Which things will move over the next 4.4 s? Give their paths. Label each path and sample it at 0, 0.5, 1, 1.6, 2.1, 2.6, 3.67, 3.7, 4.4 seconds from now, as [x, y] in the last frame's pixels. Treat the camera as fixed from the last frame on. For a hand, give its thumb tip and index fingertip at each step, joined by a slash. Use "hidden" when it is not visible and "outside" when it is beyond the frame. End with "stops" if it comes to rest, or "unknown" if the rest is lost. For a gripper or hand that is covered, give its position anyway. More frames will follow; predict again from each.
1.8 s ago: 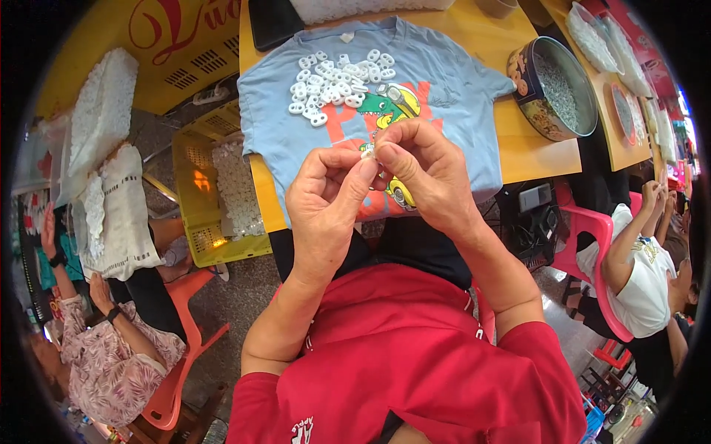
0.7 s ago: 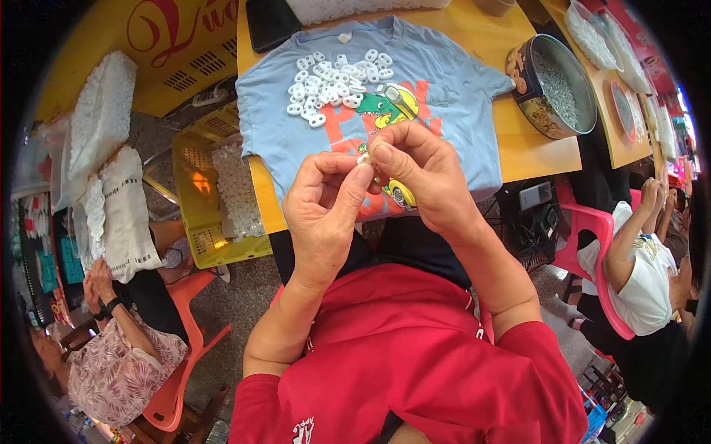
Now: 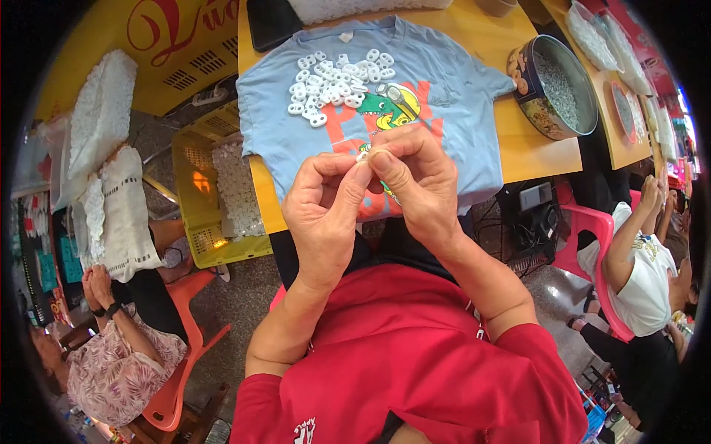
left hand: [364, 167]/[357, 164] [360, 165]/[355, 158] [365, 167]/[359, 162] [366, 170]/[360, 165] [360, 165]/[360, 166] [356, 162]/[358, 166] [355, 156]/[363, 171] [356, 157]/[364, 171] [341, 155]/[351, 167]
right hand: [381, 160]/[381, 156] [385, 158]/[378, 153] [385, 154]/[375, 151] [379, 155]/[379, 153] [371, 152]/[372, 148] [367, 155]/[374, 155] [374, 157]/[377, 151] [374, 157]/[378, 151] [363, 159]/[371, 158]

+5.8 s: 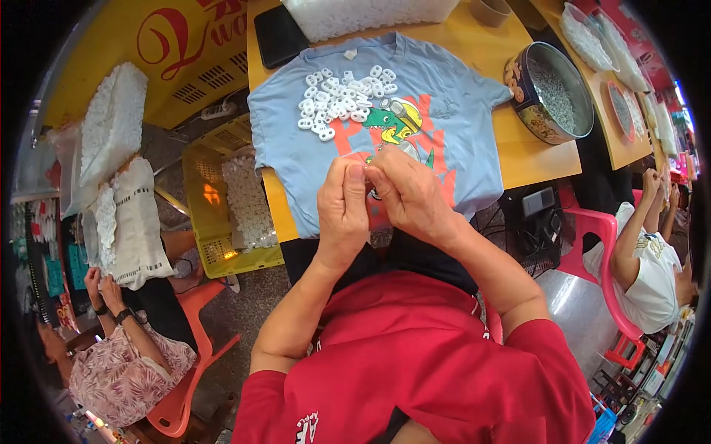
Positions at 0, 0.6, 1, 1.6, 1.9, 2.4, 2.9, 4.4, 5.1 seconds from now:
white two-hole plastic piece: hidden [359, 187] [360, 183] [363, 177] [365, 181] [352, 159] [362, 174] [363, 186] [357, 177]
left hand: [358, 164]/[365, 179] [344, 176]/[355, 192] [350, 180]/[358, 194] [348, 164]/[357, 185] [351, 171]/[358, 187] [340, 151]/[347, 171] [348, 162]/[355, 178] [352, 176]/[357, 189] [345, 165]/[352, 181]
right hand: [369, 173]/[374, 177] [365, 185]/[374, 183] [365, 187]/[373, 189] [379, 168]/[381, 173] [373, 178]/[374, 181] [361, 155]/[365, 166] [378, 171]/[378, 176] [369, 179]/[370, 184] [365, 169]/[368, 176]

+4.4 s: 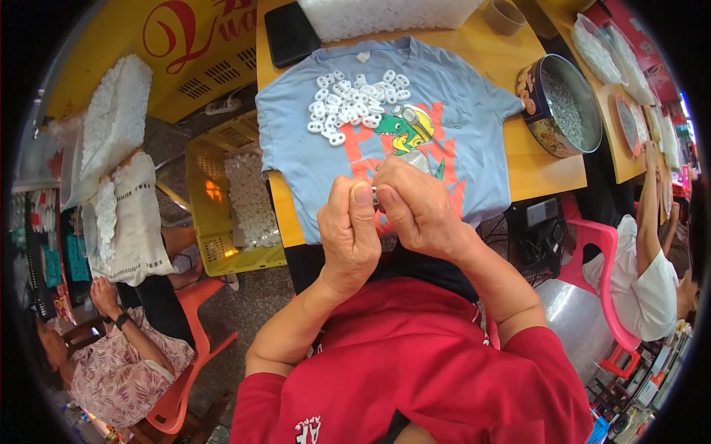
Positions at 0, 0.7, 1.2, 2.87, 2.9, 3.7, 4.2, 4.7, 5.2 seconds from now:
white two-hole plastic piece: [374, 195] [369, 186] hidden [367, 197] [367, 197] [290, 190] [333, 168] [346, 168] [349, 164]
white two-hole plastic piece: [337, 139] [337, 139] [337, 139] [337, 139] [337, 139] [335, 138] [352, 159] [365, 156] [356, 155]
left hand: [364, 185]/[368, 198] [358, 174]/[363, 190] [354, 177]/[360, 193] [351, 186]/[364, 203] [352, 187]/[364, 203] [274, 184]/[290, 206] [318, 163]/[329, 178] [331, 159]/[339, 174] [337, 158]/[345, 173]
right hand: [381, 189]/[382, 194] [377, 179]/[379, 185] [366, 183]/[373, 187] [373, 199]/[377, 200] [374, 200]/[377, 201] [343, 142]/[342, 133] [368, 155]/[356, 149] [382, 155]/[373, 143] [372, 164]/[369, 149]

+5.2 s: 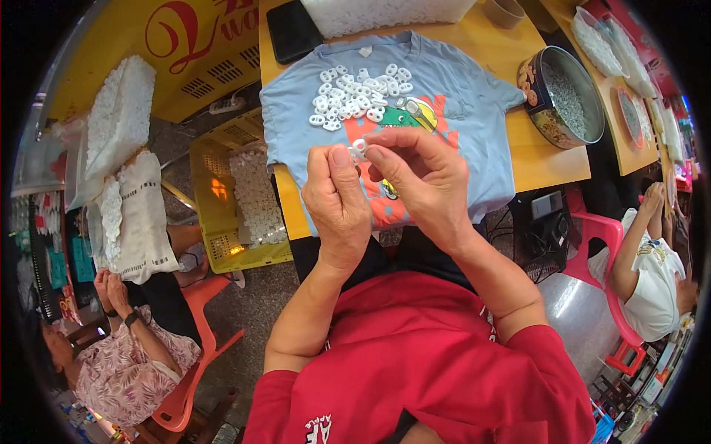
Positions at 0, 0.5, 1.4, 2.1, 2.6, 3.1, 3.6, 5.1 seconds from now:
white two-hole plastic piece: [353, 155] [354, 158] hidden hidden hidden hidden [359, 166] [362, 170]
white two-hole plastic piece: [360, 147] [359, 148] [359, 154] [355, 177] [357, 191] [364, 155] [371, 154] [386, 138]
left hand: [341, 149]/[349, 164] [339, 151]/[350, 168] [345, 154]/[353, 174] [333, 189]/[381, 131] [331, 190]/[385, 147] [311, 170]/[356, 123] [355, 163]/[359, 170] [349, 164]/[357, 176]
right hand: [376, 155]/[373, 140] [372, 162]/[373, 147] [369, 165]/[366, 145] [369, 174]/[350, 159] [371, 191]/[358, 178] [380, 154]/[364, 138] [384, 157]/[374, 141] [393, 142]/[387, 134]

